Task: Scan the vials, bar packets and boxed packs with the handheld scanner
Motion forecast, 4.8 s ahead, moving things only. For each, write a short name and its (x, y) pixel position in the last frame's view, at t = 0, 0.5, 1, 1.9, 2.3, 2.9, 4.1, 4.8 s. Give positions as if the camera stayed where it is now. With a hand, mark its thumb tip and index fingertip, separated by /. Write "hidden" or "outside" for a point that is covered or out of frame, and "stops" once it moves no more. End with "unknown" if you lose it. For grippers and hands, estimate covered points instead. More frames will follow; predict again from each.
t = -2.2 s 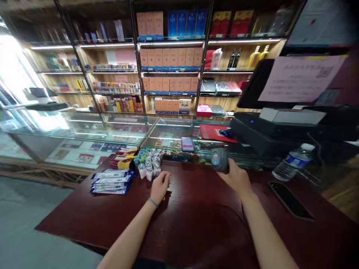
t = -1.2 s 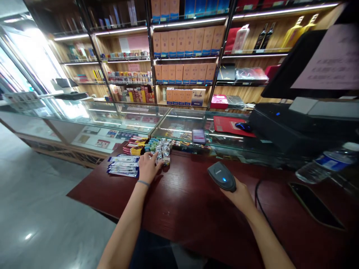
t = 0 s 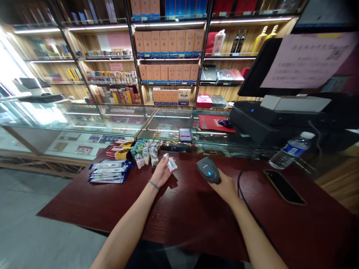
gray handheld barcode scanner: (208, 170) (203, 173) (199, 179) (236, 170) (259, 175) (254, 176) (227, 168) (212, 174)
small vial with pink label: (171, 163) (171, 158) (171, 158) (194, 158) (219, 157) (223, 153) stops
left hand: (169, 157)/(170, 156) (168, 158)/(165, 158) (168, 158)/(165, 157) (199, 157)/(193, 155) (224, 158)/(217, 155) (226, 157)/(218, 150) (162, 158)/(158, 152) (159, 163)/(156, 156)
right hand: (210, 179)/(208, 171) (207, 182)/(205, 169) (205, 189)/(200, 179) (238, 180)/(236, 170) (256, 183)/(258, 174) (255, 186)/(255, 177) (227, 177)/(227, 168) (213, 183)/(212, 175)

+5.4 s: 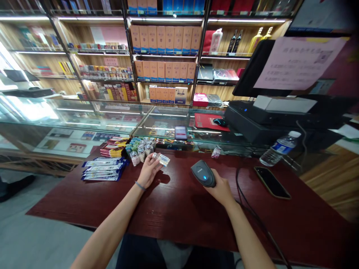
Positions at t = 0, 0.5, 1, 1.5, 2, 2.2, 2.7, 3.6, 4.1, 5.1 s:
gray handheld barcode scanner: (203, 173) (191, 185) (202, 177) (240, 168) (237, 168) (237, 168) (236, 168) (205, 169) (200, 174) (204, 173)
small vial with yellow-green label: (163, 159) (164, 160) (166, 160) (193, 152) (207, 150) stops
small vial with pink label: (135, 158) (135, 158) (135, 158) (135, 158) (135, 158) (135, 158) (135, 158) (134, 155) (135, 158) (172, 156)
left hand: (159, 160)/(155, 155) (160, 161)/(157, 154) (164, 160)/(159, 154) (197, 155)/(191, 148) (211, 153)/(206, 146) (212, 156)/(206, 147) (210, 155)/(205, 148) (140, 156)/(135, 150) (138, 162)/(133, 153) (170, 154)/(171, 151)
right hand: (205, 182)/(205, 171) (198, 194)/(191, 182) (205, 187)/(201, 174) (236, 175)/(239, 169) (235, 177)/(236, 169) (235, 177)/(236, 169) (234, 177)/(236, 169) (200, 179)/(202, 171) (198, 183)/(197, 174) (204, 181)/(204, 173)

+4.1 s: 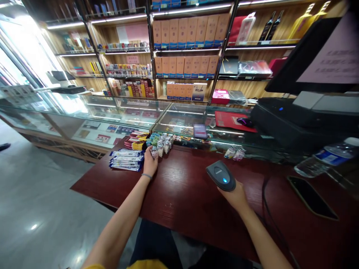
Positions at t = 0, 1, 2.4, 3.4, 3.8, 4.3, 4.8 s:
gray handheld barcode scanner: (221, 176) (226, 175) (221, 181) (286, 191) (282, 190) (252, 176) (220, 170)
small vial with pink label: (154, 152) (191, 154) (192, 156) (243, 156) stops
left hand: (158, 157)/(153, 147) (189, 151)/(190, 148) (192, 154)/(192, 152) (250, 163)/(242, 158) (250, 163)/(240, 155) (211, 152)/(204, 145) (164, 151)/(155, 144)
right hand: (218, 184)/(218, 175) (225, 184)/(226, 175) (225, 190)/(221, 180) (284, 200)/(286, 189) (281, 200)/(282, 190) (251, 185)/(252, 179) (218, 177)/(219, 171)

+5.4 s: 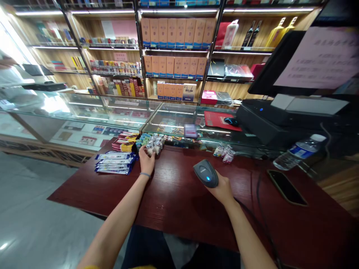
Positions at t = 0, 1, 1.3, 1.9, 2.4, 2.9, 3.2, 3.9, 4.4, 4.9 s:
gray handheld barcode scanner: (206, 173) (202, 178) (195, 182) (206, 177) (243, 175) (254, 179) (251, 179) (225, 169) (210, 172) (211, 173)
small vial with yellow-green label: (149, 150) (171, 157) (170, 157) (174, 155) (209, 151) (221, 153) stops
left hand: (155, 153)/(147, 146) (170, 157)/(171, 154) (169, 156)/(170, 152) (173, 156)/(170, 151) (212, 157)/(205, 151) (222, 159)/(217, 153) (222, 160)/(217, 153) (177, 150)/(172, 144) (161, 154)/(156, 142) (161, 152)/(158, 146)
right hand: (206, 181)/(205, 171) (206, 187)/(203, 173) (201, 192)/(196, 177) (211, 185)/(208, 179) (242, 185)/(241, 174) (255, 189)/(254, 178) (253, 188)/(251, 179) (225, 177)/(226, 172) (211, 180)/(210, 173) (211, 181)/(210, 174)

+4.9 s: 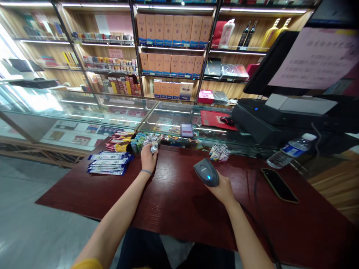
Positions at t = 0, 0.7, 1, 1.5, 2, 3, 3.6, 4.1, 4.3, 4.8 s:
gray handheld barcode scanner: (206, 172) (198, 177) (191, 183) (192, 182) (218, 173) (243, 178) (219, 171) (206, 172) stops
small vial with yellow-green label: (154, 148) (164, 154) (164, 154) (165, 155) (187, 153) (217, 157) stops
small vial with pink label: hidden (146, 147) (146, 147) (146, 147) (146, 147) (146, 147) (146, 147) (144, 148) (143, 148) (169, 151)
left hand: (157, 152)/(153, 146) (162, 152)/(164, 148) (162, 152)/(163, 147) (163, 153)/(164, 147) (190, 156)/(184, 150) (219, 164)/(213, 156) (166, 149)/(161, 143) (150, 150)/(144, 142) (150, 149)/(145, 144) (165, 150)/(159, 142)
right hand: (207, 180)/(206, 173) (199, 185)/(198, 172) (197, 192)/(191, 174) (198, 191)/(193, 176) (219, 181)/(218, 172) (245, 187)/(242, 178) (219, 179)/(218, 170) (206, 179)/(205, 171) stops

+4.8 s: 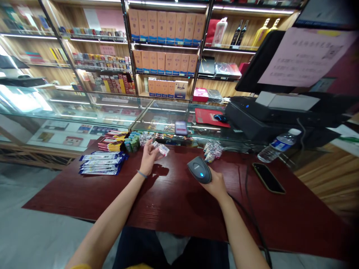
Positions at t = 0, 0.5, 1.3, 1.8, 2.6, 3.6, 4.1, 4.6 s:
gray handheld barcode scanner: (200, 170) (194, 175) (201, 174) (243, 181) (255, 185) (208, 165) (203, 169) (203, 170)
small vial with pink label: (163, 149) (169, 156) (174, 155) (215, 156) (222, 157) stops
small vial with yellow-green label: (149, 143) (149, 143) (149, 143) (149, 143) (149, 143) (149, 143) (151, 141) (156, 140)
left hand: (159, 149)/(153, 140) (166, 154)/(165, 147) (174, 153)/(171, 144) (218, 162)/(215, 152) (225, 160)/(225, 150) (153, 148)/(146, 139) (156, 146)/(147, 137) (158, 142)/(149, 135)
right hand: (200, 177)/(199, 169) (198, 183)/(194, 170) (206, 183)/(201, 172) (245, 190)/(243, 179) (257, 194)/(254, 184) (207, 173)/(207, 163) (202, 177)/(201, 169) (203, 178)/(201, 170)

